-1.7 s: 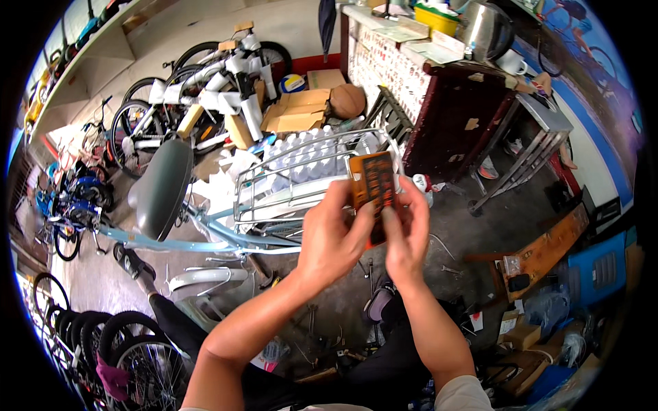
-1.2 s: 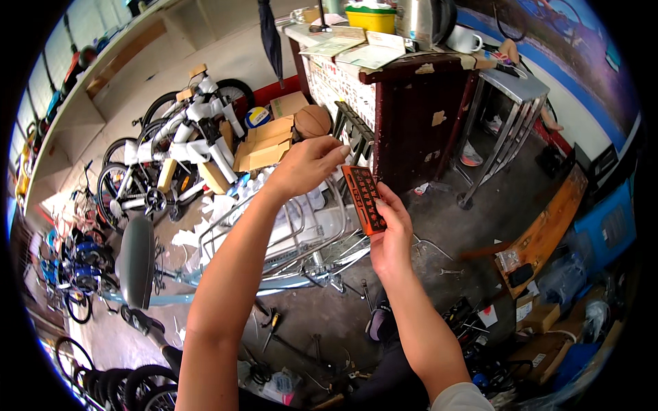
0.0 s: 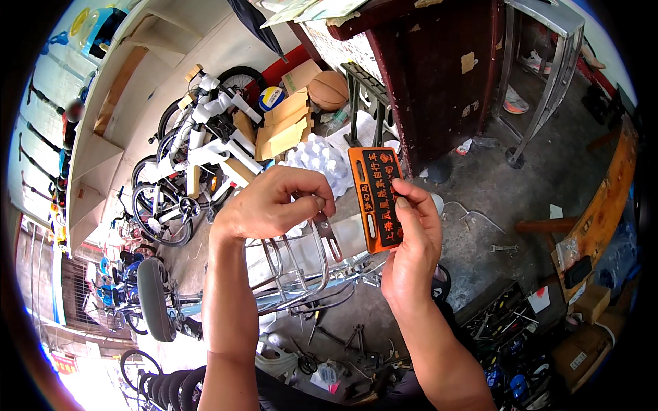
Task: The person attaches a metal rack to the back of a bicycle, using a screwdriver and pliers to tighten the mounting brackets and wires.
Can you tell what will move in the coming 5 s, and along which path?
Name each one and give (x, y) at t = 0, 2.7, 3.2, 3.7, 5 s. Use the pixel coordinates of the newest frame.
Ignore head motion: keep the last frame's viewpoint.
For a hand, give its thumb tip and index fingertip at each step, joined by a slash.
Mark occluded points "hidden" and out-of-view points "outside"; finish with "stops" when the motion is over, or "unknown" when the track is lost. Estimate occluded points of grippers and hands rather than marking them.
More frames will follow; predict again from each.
orange and black sign plate: (377, 199) (379, 338) stops
left hand: (318, 204)/(327, 211) (326, 138)/(317, 140) (302, 128)/(297, 133) (309, 131)/(307, 128) (290, 128)/(288, 116)
right hand: (403, 201)/(397, 184) outside outside (487, 315)/(482, 315) (473, 337)/(478, 345)

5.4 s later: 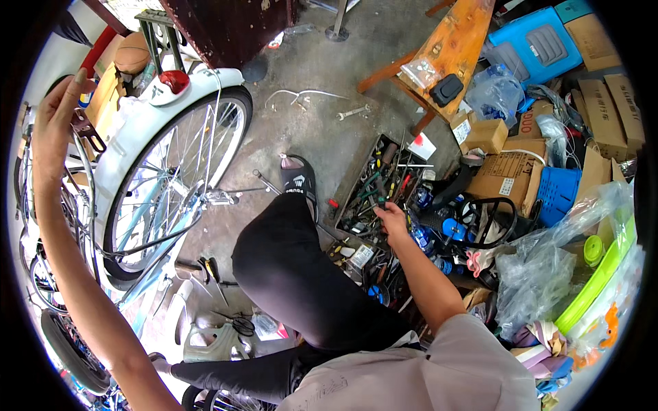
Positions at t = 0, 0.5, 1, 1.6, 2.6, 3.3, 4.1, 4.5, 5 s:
green-handled pliers: (376, 199) (356, 51) (194, 144) (163, 170) (150, 166) (150, 184) (166, 100) (250, 19) (163, 157)
left hand: (82, 76)/(88, 85) (94, 87)/(96, 107) (85, 86)/(93, 101) (84, 100)/(91, 99) (83, 96)/(92, 96) stops
right hand: (373, 211)/(379, 206) (376, 63)/(351, 45) (176, 164)/(182, 165) (179, 191)/(163, 145) (171, 190)/(150, 154) (161, 211)/(135, 183) (168, 148)/(152, 92) (194, 72)/(201, 38) (179, 193)/(169, 165)

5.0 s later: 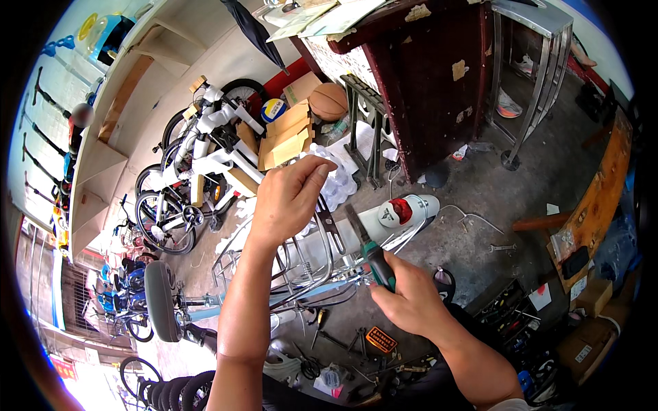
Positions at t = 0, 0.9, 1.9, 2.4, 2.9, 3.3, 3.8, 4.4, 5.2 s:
green-handled pliers: (372, 252) (362, 255) (360, 264) (364, 266) (366, 255) (364, 254) (361, 256) (358, 264) (361, 258)
right hand: (377, 288)/(373, 259) (369, 292)/(368, 266) (368, 302)/(346, 281) (375, 305)/(346, 286) (370, 292)/(363, 276) (370, 292)/(365, 269) (370, 292)/(367, 265) (369, 307)/(343, 285) (371, 298)/(354, 272)

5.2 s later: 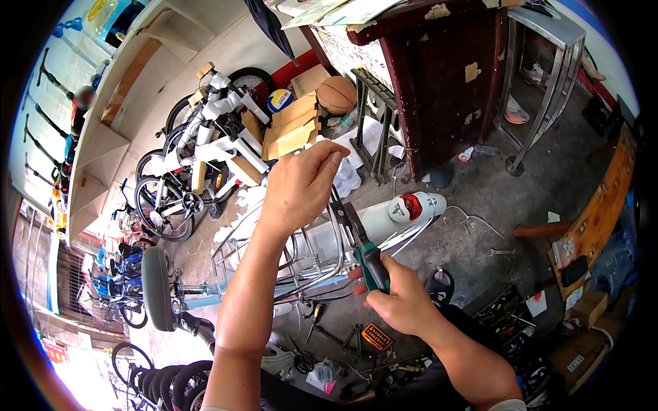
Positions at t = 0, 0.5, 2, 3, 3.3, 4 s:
green-handled pliers: (367, 253) (341, 285) (369, 260) stops
right hand: (375, 294)/(359, 267) (349, 322)/(324, 299) (376, 303)/(354, 280) (376, 294)/(361, 269) (374, 302)/(351, 276) (374, 300)/(354, 271)

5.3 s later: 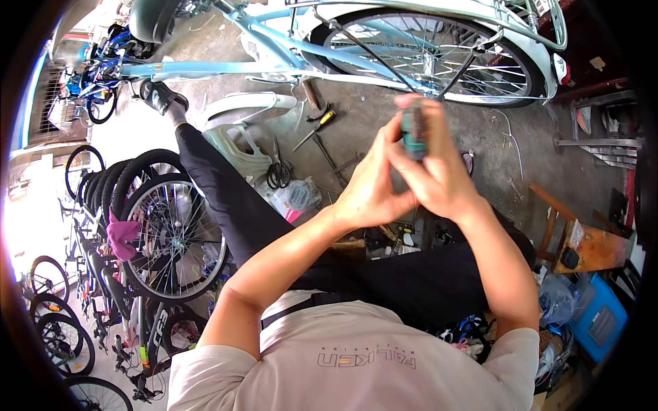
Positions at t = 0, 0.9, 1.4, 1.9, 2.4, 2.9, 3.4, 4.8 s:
green-handled pliers: (414, 132) (378, 148) (378, 148) (378, 148) (378, 148) (378, 148) hidden hidden
long dark metal file: hidden hidden hidden hidden (479, 243) (560, 286) (517, 27) hidden
left hand: (420, 185)/(409, 124) (376, 177)/(370, 162) (428, 62)/(454, 29) outside outside outside outside/(512, 8) unknown
right hand: (392, 152)/(410, 111) (450, 131)/(461, 110) (522, 249)/(516, 247) (474, 257)/(475, 256) (475, 243)/(474, 248) (555, 269)/(552, 263) (433, 124)/(460, 124) (545, 56)/(541, 48)

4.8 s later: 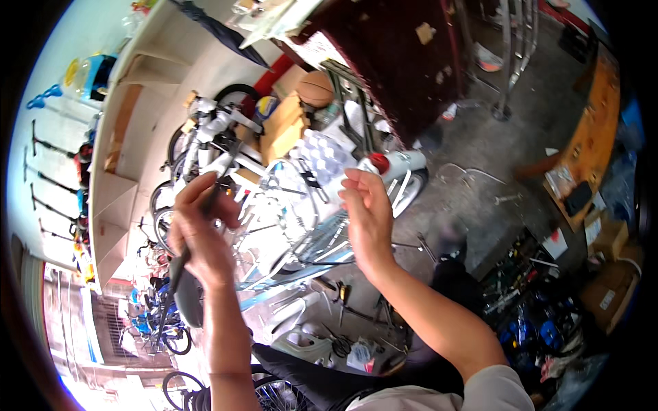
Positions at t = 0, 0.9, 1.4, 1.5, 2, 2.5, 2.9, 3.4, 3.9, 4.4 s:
long dark metal file: (195, 228) (265, 245) (259, 241) (252, 249) (273, 240) (262, 272) (249, 244) (258, 261) (275, 272) (274, 248)
left hand: (175, 207)/(210, 182) (279, 202)/(284, 203) (282, 198)/(287, 196) (274, 211)/(277, 208) (290, 211)/(288, 202) (280, 241)/(276, 233) (271, 219)/(265, 208) (289, 245)/(280, 233) (286, 227)/(293, 222) (292, 216)/(298, 209)
right hand: (347, 186)/(344, 177) (315, 185)/(317, 198) (315, 186)/(314, 200) (314, 188)/(313, 200) (313, 189)/(311, 203) (313, 188)/(314, 202) (315, 186)/(316, 201) (316, 185)/(314, 200) (318, 187)/(315, 203) (321, 186)/(320, 200)

